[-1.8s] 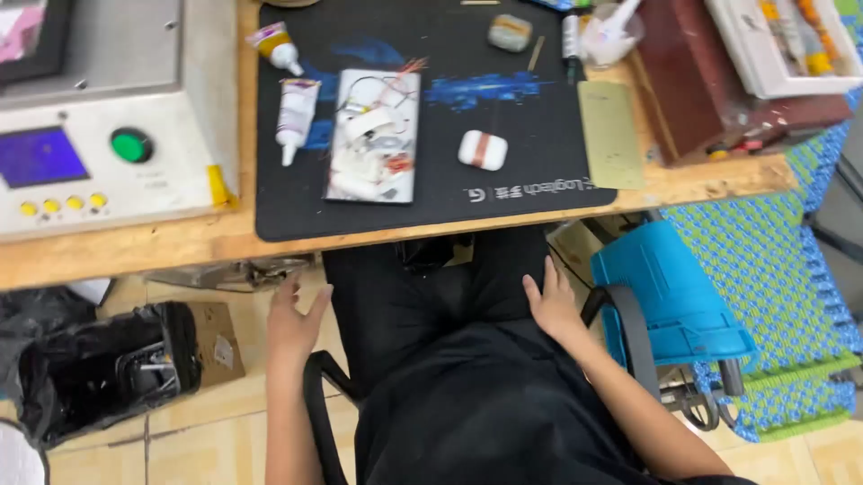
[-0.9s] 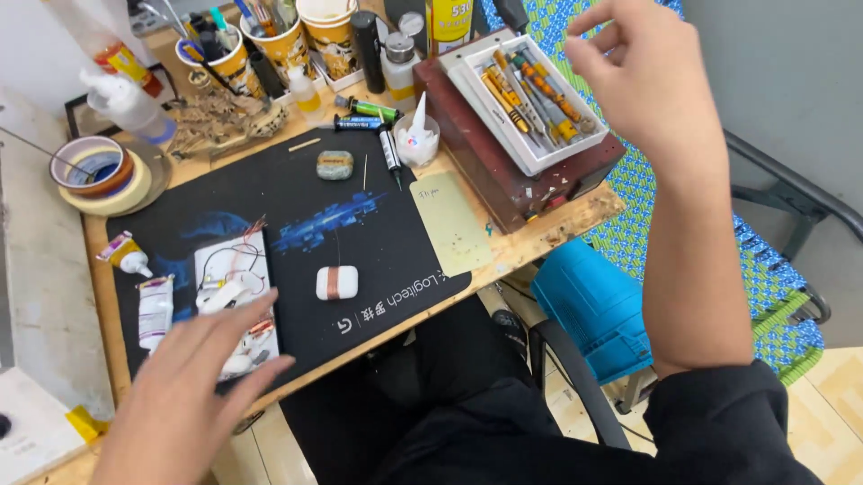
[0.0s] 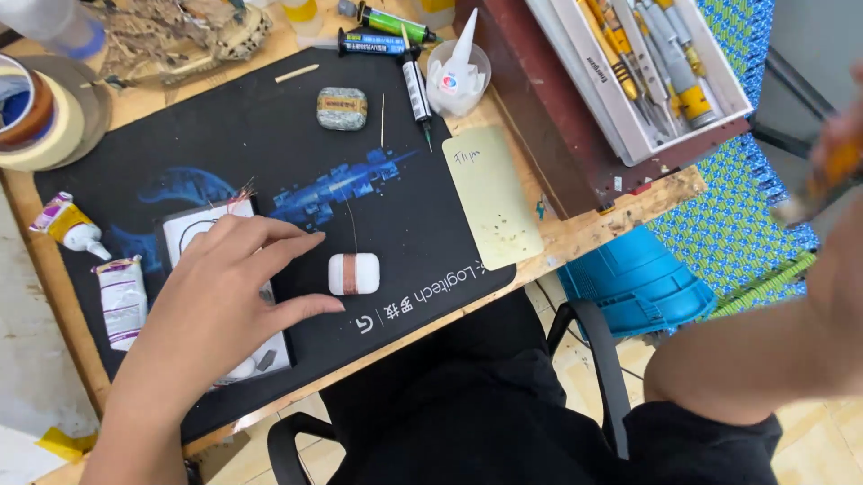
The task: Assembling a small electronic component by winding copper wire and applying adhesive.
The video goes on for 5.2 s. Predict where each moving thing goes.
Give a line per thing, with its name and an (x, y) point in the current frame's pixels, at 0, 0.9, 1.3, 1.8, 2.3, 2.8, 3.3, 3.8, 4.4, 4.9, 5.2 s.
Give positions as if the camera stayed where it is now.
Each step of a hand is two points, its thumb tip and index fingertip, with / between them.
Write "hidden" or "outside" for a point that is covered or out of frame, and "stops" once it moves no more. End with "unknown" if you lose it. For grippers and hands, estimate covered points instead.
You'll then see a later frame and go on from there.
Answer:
white earbud case wound with copper wire: (353, 273) (355, 268) (355, 269) (344, 287) (334, 302) (333, 301) (340, 288) (340, 291) (339, 293) (349, 265) (346, 269)
orange-handled craft knife: (833, 172) (581, 267) (564, 264) (557, 264) (567, 264) (560, 271) (546, 280) (548, 278) (568, 265) (581, 276) (596, 272)
left hand: (333, 308)/(319, 239) (348, 291)/(340, 246) (355, 285)/(342, 244) (341, 309)/(337, 258) (332, 323)/(327, 269) (331, 326)/(328, 267) (338, 301)/(331, 257) (337, 308)/(332, 259) (334, 309)/(332, 259) (347, 282)/(330, 241) (342, 294)/(325, 254)
right hand: (856, 105)/(814, 65) (542, 247)/(535, 235) (527, 249)/(521, 230) (533, 254)/(523, 241) (545, 246)/(534, 237) (538, 256)/(526, 244) (518, 267)/(510, 250) (519, 265)/(512, 245) (547, 238)/(538, 240) (559, 263)/(551, 247) (554, 270)/(563, 226)

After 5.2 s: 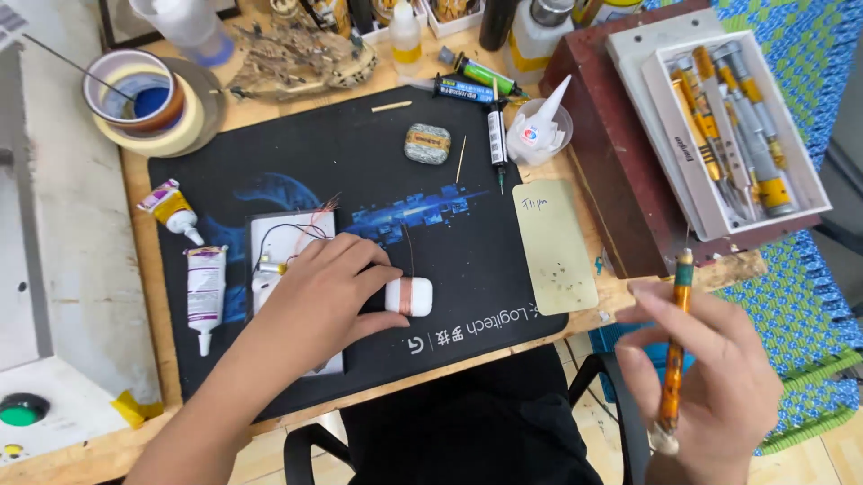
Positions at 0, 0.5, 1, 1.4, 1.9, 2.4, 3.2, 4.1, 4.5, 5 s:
orange-handled craft knife: (674, 350) (757, 127) (750, 171) stops
small white super glue bottle: (537, 131) (537, 131) (537, 131) (537, 131) (548, 127) (566, 122) hidden hidden (543, 366) (649, 334)
white pointed glue cap: (556, 96) (556, 96) (556, 96) (556, 96) hidden hidden (508, 355) (550, 352) (552, 330) (523, 321)
left hand: (405, 321)/(395, 280) (391, 294)/(386, 262) (403, 270)/(386, 269) (388, 268)/(388, 258) (392, 273)/(397, 260) (383, 269)/(386, 251) (513, 353)/(509, 339) (565, 373)/(564, 363) (573, 345)/(568, 338) (545, 311)/(546, 297)
right hand: (631, 340)/(647, 300) (769, 134)/(722, 76) (433, 286)/(409, 253) (555, 92)/(564, 80) (562, 112)/(550, 117) (587, 117)/(589, 106) (509, 349)/(506, 329) (567, 372)/(552, 354) (556, 362)/(552, 342) (643, 330)/(665, 324)

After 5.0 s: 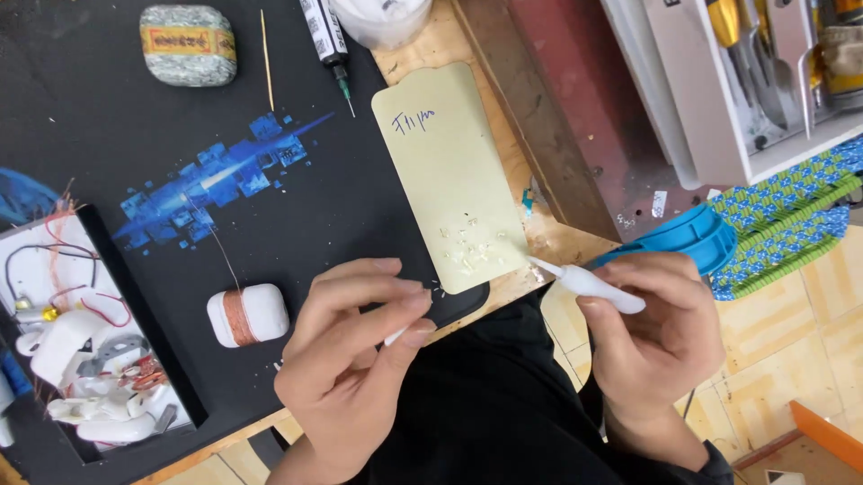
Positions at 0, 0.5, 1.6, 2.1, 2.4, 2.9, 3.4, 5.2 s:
white earbud case wound with copper wire: (248, 315) (248, 315) (248, 315) (248, 315) (248, 315) (248, 315) (248, 315) (250, 339)
small white super glue bottle: (597, 288) (589, 282) (581, 281) (588, 282) (549, 318) (478, 339) (452, 399) outside
white pointed glue cap: (398, 333) (421, 295) (423, 293) (422, 300) (396, 298) (412, 364) (391, 405) outside
left hand: (424, 318)/(418, 303) (432, 301)/(425, 278) (428, 299)/(423, 282) (426, 309)/(422, 295) (388, 319)/(387, 297) (420, 419)/(417, 401) outside (251, 383)/(228, 334)
right hand: (587, 289)/(619, 275) (578, 275)/(593, 265) (577, 277)/(586, 265) (581, 284)/(592, 268) (541, 337)/(558, 328) (469, 388)/(475, 356) (434, 483)/(418, 456) unknown

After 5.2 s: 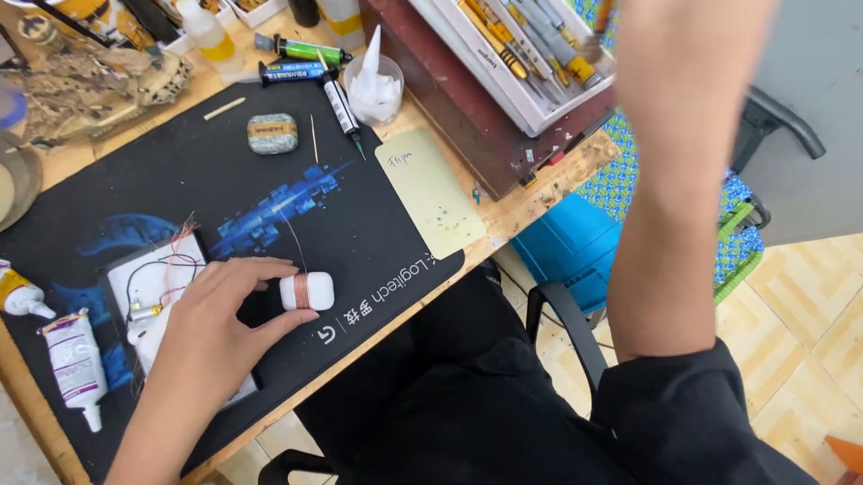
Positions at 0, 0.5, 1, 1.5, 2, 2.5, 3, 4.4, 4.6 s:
white earbud case wound with copper wire: (306, 291) (317, 300) (304, 298) (300, 301) (295, 291) (216, 279) (199, 292) (194, 300) (194, 299)
orange-handled craft knife: hidden (584, 291) (556, 249) (546, 243) (545, 247) (314, 242) (306, 267) (296, 287) (296, 287)
left hand: (308, 320)/(294, 279) (321, 320)/(317, 273) (312, 313)/(313, 280) (306, 320)/(304, 275) (299, 298)/(301, 263) (197, 284)/(205, 245) (182, 295)/(179, 252) (187, 302)/(171, 266) (187, 300)/(171, 268)

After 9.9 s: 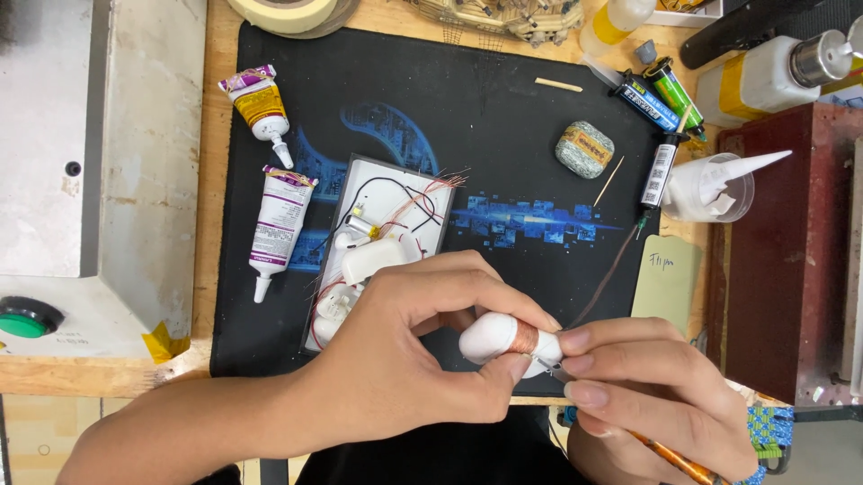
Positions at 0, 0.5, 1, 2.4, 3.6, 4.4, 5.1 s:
left hand: (528, 354)/(554, 327) (529, 355)/(554, 326) (529, 370)/(565, 325) (526, 364)/(559, 333) (531, 364)/(562, 345) stops

